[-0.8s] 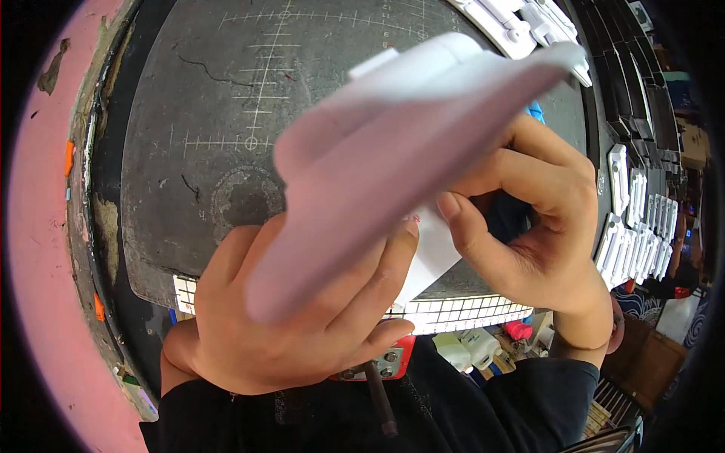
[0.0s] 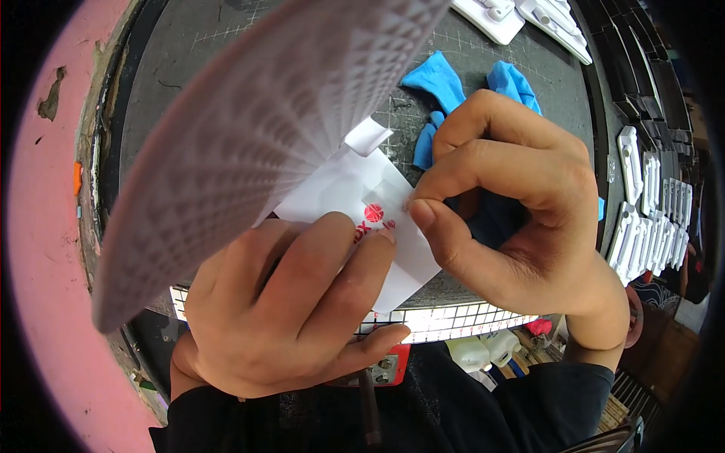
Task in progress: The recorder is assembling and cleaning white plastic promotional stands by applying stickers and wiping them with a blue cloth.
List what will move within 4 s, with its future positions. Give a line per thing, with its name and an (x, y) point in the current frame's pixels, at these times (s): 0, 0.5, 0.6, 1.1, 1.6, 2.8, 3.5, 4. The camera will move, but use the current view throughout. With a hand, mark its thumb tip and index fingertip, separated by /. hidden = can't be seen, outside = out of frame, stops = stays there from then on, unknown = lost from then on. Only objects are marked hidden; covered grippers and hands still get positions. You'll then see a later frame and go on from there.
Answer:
clear sticker transfer film: (391, 219) (391, 219) (391, 219) (396, 221) hidden hidden (429, 199) (520, 266)
left hand: (398, 320)/(372, 240) (394, 323)/(370, 241) (394, 324)/(373, 240) (391, 324)/(362, 253) (386, 321)/(358, 260) (397, 319)/(364, 257) (377, 313)/(363, 257) (369, 268)/(356, 241)
right hand: (430, 209)/(438, 205) (435, 199)/(430, 186) (437, 198)/(427, 179) (454, 203)/(412, 197) (436, 233)/(421, 202) (425, 199)/(425, 132) (448, 192)/(439, 123) (522, 266)/(538, 214)

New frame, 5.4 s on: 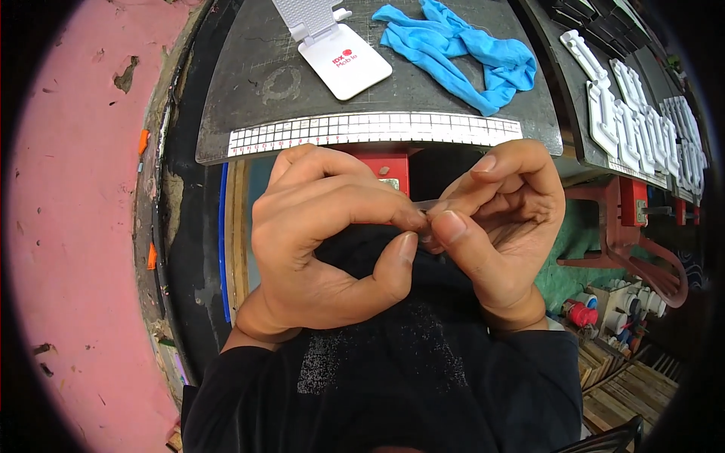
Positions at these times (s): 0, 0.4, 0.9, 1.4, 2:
left hand: (391, 236)/(399, 223) (381, 241)/(388, 228) (388, 246)/(386, 231) (393, 250)/(399, 240) (399, 246)/(391, 242)
right hand: (436, 209)/(479, 151) (435, 208)/(462, 142) (428, 210)/(455, 146) (426, 217)/(461, 153) (447, 240)/(445, 147)

